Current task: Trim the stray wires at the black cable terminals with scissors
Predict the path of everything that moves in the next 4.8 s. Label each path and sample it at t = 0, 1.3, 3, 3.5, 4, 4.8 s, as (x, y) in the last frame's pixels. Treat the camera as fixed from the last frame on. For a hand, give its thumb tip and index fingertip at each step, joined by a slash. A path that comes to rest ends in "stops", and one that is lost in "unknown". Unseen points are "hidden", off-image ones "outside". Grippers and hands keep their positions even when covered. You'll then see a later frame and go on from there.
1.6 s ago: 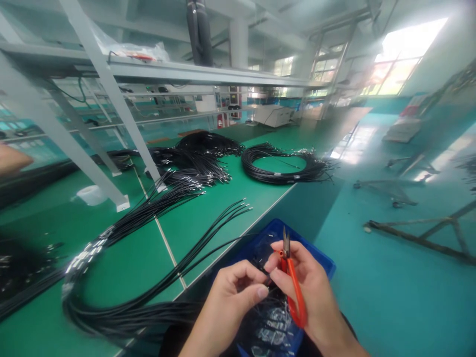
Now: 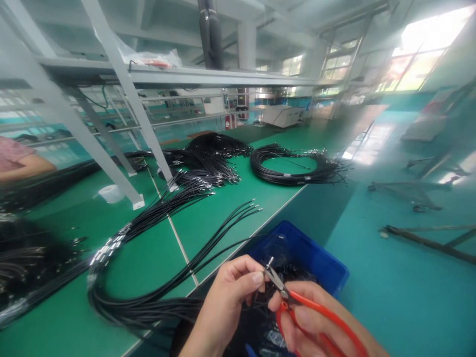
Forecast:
red-handled scissors: (299, 303) (363, 282) hidden hidden (324, 281) (316, 281)
black cable with stripped end: (266, 270) (289, 290) hidden hidden hidden hidden
black cable with stripped end: (228, 249) (228, 249) hidden hidden (287, 299) (296, 288)
left hand: (265, 275)/(263, 283) (275, 281)/(279, 281) unknown
right hand: (292, 325)/(279, 311) (351, 284)/(338, 260) unknown

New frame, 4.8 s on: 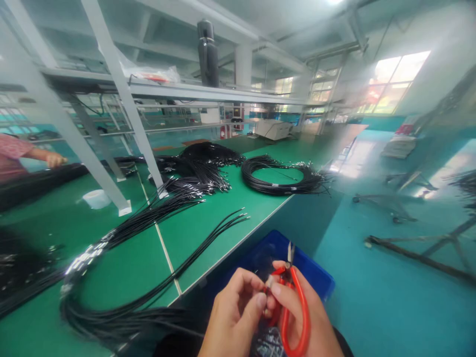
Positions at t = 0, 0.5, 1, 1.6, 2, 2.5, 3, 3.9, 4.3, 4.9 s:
red-handled scissors: (292, 285) (287, 290) (287, 286) (287, 284) (288, 294) (274, 304) (272, 314) (275, 312) (270, 316) (292, 287)
black cable with stripped end: (268, 287) (260, 290) (264, 285) (259, 284) (261, 287) (260, 286) (250, 274) (254, 273) (254, 271) (263, 284)
left hand: (269, 290)/(266, 298) (261, 281)/(260, 296) (248, 286)/(263, 280) (264, 296)/(261, 308) (263, 292)/(258, 303) (260, 290)/(256, 302) (251, 279)/(252, 282) (253, 279)/(257, 279) (252, 277)/(258, 279) (261, 289)/(266, 296)
right hand: (271, 279)/(275, 266) (266, 286)/(271, 270) (267, 281)/(273, 266) (266, 276)/(273, 261) (269, 280)/(278, 263) (266, 287)/(269, 274) (247, 315)/(248, 310) (255, 317)/(255, 317) (255, 326)/(259, 315) (267, 278)/(274, 266)

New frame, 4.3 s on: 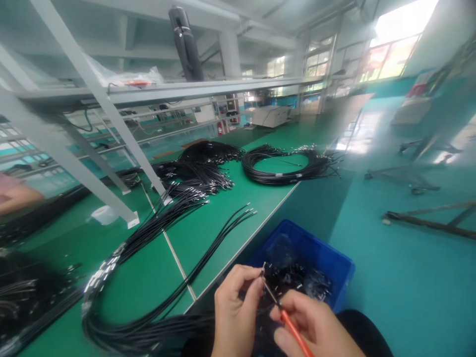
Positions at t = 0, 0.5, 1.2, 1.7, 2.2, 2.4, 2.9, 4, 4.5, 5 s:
red-handled scissors: (286, 317) (307, 287) (300, 293) (298, 318) (291, 310) (289, 321) (291, 288) (300, 288) (292, 299) hidden
black cable with stripped end: (263, 274) (275, 288) (274, 289) (258, 279) (259, 283) (258, 281) (267, 293) (270, 286) (264, 284) (257, 283)
left hand: (263, 279)/(269, 280) (273, 290)/(280, 298) (271, 294)/(278, 300) (257, 284)/(262, 292) (259, 287)/(263, 297) (258, 287)/(262, 295) (271, 300)/(272, 311) (270, 293)/(265, 305) (261, 287)/(267, 299) (256, 286)/(259, 296)
right hand: (272, 331)/(275, 317) (278, 279)/(285, 265) (280, 284)/(282, 271) (291, 341)/(273, 321) (281, 323)/(268, 316) (278, 344)/(274, 327) (263, 283)/(273, 265) (275, 274)/(282, 263) (272, 308)/(273, 284) unknown

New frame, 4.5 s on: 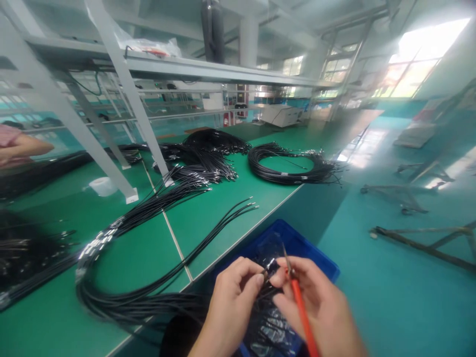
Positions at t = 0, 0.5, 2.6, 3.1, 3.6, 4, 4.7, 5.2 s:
red-handled scissors: (295, 290) hidden hidden hidden hidden (325, 270) (338, 278) (324, 278)
black cable with stripped end: (266, 273) (261, 271) (272, 265) (272, 264) hidden hidden hidden hidden
black cable with stripped end: hidden hidden hidden hidden (207, 241) (211, 215) (303, 278) (292, 284)
left hand: (262, 275)/(267, 288) (260, 273)/(262, 283) (267, 268)/(271, 277) (267, 270)/(271, 277) (204, 246)/(205, 248) (208, 223)/(208, 216) (299, 287)/(297, 297) (294, 293)/(288, 300)

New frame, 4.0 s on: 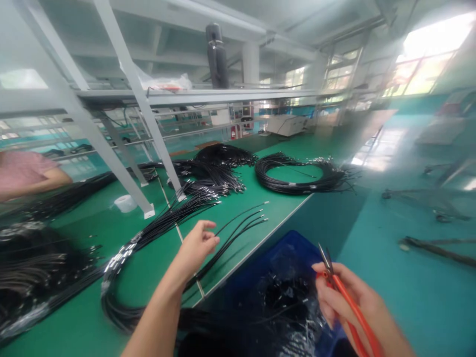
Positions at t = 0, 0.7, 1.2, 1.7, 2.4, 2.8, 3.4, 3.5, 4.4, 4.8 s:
red-handled scissors: (338, 288) (352, 296) (337, 296) (319, 301) (317, 299) (313, 295) (320, 301) (319, 306) (295, 323) (297, 317)
black cable with stripped end: (222, 228) (314, 295) (304, 301) (295, 295) (286, 288) (285, 290) (286, 293) (286, 294) (271, 279) (280, 283)
left hand: (219, 237)/(219, 229) (311, 305)/(310, 316) (307, 312)/(302, 319) (297, 292)/(292, 302) (279, 288)/(288, 286) (288, 302)/(289, 310) (289, 302)/(282, 309) (290, 303)/(281, 311) (275, 284)/(273, 287) (284, 291)/(279, 290)
right hand: (319, 283)/(318, 270) (326, 283)/(333, 267) (312, 283)/(317, 270) (295, 289)/(302, 279) (300, 286)/(300, 276) (296, 280)/(296, 271) (296, 285)/(305, 272) (297, 291)/(306, 272) (276, 334)/(275, 324) (275, 318)/(276, 310)

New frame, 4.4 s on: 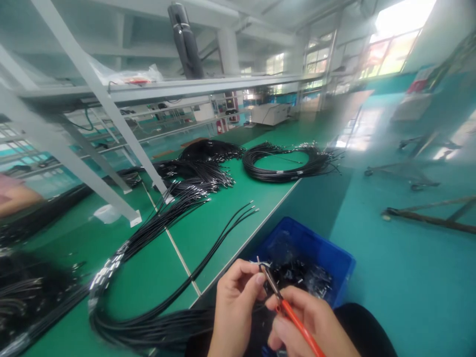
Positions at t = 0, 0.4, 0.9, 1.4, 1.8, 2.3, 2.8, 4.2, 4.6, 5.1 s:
red-handled scissors: (287, 307) (289, 302) (294, 308) (292, 301) (304, 293) (303, 282) (305, 288) (302, 284) stops
black cable with stripped end: (262, 270) (270, 271) (266, 267) (271, 271) (275, 273) (279, 283) (279, 284) (276, 284) (280, 286) (276, 288)
left hand: (266, 274)/(264, 277) (275, 279)/(270, 279) (270, 274)/(267, 276) (274, 276)/(272, 279) (274, 276)/(273, 281) (281, 286)/(281, 297) (280, 287)/(274, 299) (281, 293)/(274, 302) (285, 294)/(277, 303) (278, 293)/(274, 300)
right hand: (269, 322)/(268, 312) (268, 307)/(269, 298) (273, 320)/(278, 311) (270, 307)/(274, 304) (285, 304)/(287, 283) (280, 268)/(287, 253) (284, 283)/(289, 265) (281, 284)/(285, 264) (285, 275)/(286, 262) (286, 283)/(286, 265)

